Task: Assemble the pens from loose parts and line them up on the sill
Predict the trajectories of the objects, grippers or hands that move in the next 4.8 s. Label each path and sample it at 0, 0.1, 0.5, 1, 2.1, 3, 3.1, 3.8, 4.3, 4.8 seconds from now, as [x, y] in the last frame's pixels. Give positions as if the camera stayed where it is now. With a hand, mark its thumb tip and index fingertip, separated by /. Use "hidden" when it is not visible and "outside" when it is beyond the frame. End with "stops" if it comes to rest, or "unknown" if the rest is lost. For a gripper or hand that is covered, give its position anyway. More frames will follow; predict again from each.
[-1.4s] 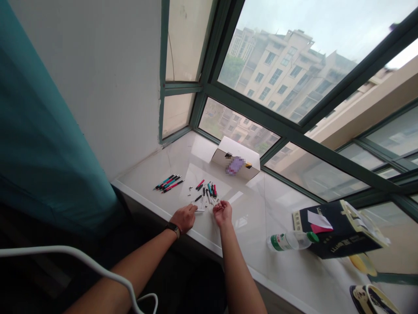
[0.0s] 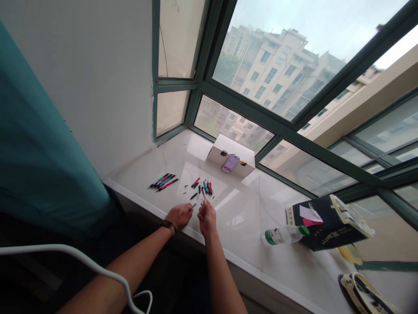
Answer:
right hand: [205, 201]/[205, 205] [203, 201]/[204, 204] [199, 202]/[199, 202] [207, 210]/[209, 200] [202, 212]/[190, 192] [211, 207]/[211, 207] [212, 208]/[211, 209] [201, 200]/[199, 198] [203, 201]/[203, 196] [206, 200]/[205, 200]

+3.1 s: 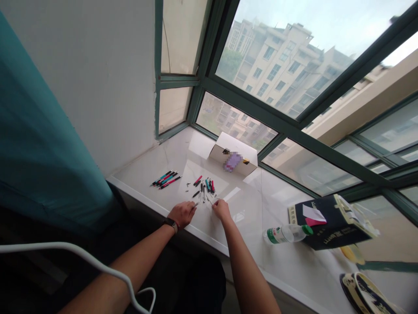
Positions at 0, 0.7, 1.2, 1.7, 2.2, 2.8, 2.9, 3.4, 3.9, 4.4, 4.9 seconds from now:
right hand: [214, 206]/[214, 208] [205, 198]/[203, 196] [206, 200]/[206, 195] [209, 198]/[208, 198] [201, 195]/[200, 195] [203, 189]/[203, 190] [208, 191]/[207, 191] [211, 196]/[209, 196] [208, 198]/[208, 198] [213, 197]/[211, 195] [197, 195]/[194, 194]

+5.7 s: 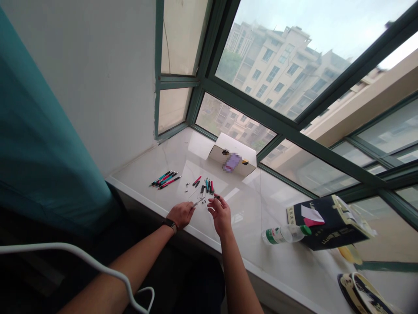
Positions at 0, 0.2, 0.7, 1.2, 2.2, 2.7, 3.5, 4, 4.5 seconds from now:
black pen grip section: [217, 196] [218, 196] [211, 194] [212, 193] [203, 199] [201, 199] stops
right hand: [216, 200]/[215, 194] [218, 198]/[215, 195] [212, 195]/[208, 190] [212, 196]/[209, 191] [203, 201]/[201, 195] [201, 202]/[199, 197] [202, 200]/[204, 192] [203, 198]/[205, 195] [202, 199]/[204, 198]

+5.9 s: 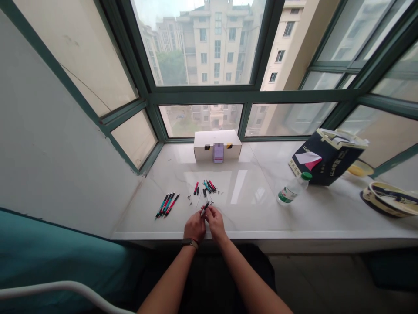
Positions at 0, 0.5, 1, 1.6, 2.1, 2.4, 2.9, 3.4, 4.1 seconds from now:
pale pen barrel: [203, 211] [203, 212] [202, 213] [203, 212] [203, 213] [202, 212] [182, 207] [183, 207] [190, 208]
black pen grip section: [207, 205] [208, 206] [207, 206] [206, 206] [205, 205] [202, 204] [176, 200] [178, 199] [185, 199]
left hand: [202, 216]/[204, 214] [203, 215]/[204, 214] [203, 216]/[204, 216] [203, 215]/[204, 215] [203, 215]/[204, 217] [204, 215]/[204, 218] [189, 209]/[197, 213] [188, 208]/[195, 211] [195, 211]/[200, 216]
right hand: [207, 208]/[204, 207] [203, 208]/[206, 209] [205, 208]/[203, 206] [204, 207]/[202, 205] [213, 204]/[212, 202] [222, 199]/[220, 199] [222, 202]/[220, 202] [221, 202]/[220, 202] [214, 204]/[213, 203]

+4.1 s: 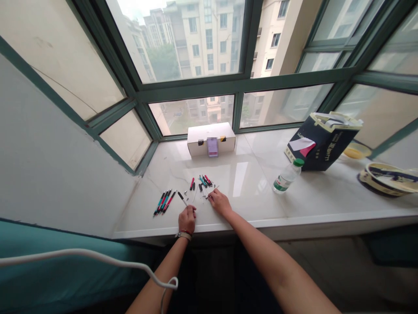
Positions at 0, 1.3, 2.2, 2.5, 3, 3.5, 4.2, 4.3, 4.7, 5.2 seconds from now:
black pen grip section: [180, 195] [191, 194] [193, 195] [193, 195] [188, 195] [172, 195] [174, 196] [174, 195] [175, 196] [174, 199]
small metal pen tip: hidden hidden [185, 194] [185, 194] [203, 199] [191, 211] stops
left hand: [191, 206]/[196, 211] [193, 207]/[196, 211] [193, 207]/[196, 208] [194, 207]/[196, 208] [192, 206]/[194, 207] [183, 200]/[187, 203] [186, 202]/[189, 203] [186, 202]/[189, 203] [187, 203]/[190, 201] [188, 205]/[191, 202]
right hand: [209, 198]/[209, 197] [206, 197]/[205, 198] [190, 200]/[190, 201] [189, 198]/[187, 199] [204, 198]/[208, 196] [193, 211]/[197, 209] stops

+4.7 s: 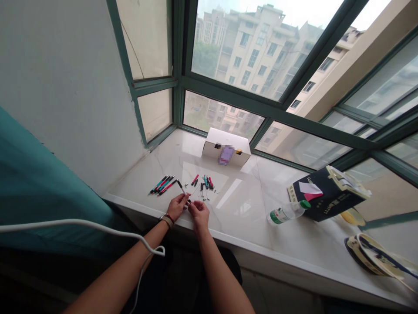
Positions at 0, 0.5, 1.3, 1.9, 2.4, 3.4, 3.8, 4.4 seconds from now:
black pen grip section: [180, 184] [178, 187] [174, 189] stops
right hand: [192, 204]/[195, 203] [191, 204]/[193, 202] [190, 204]/[192, 204] [194, 201]/[189, 207] stops

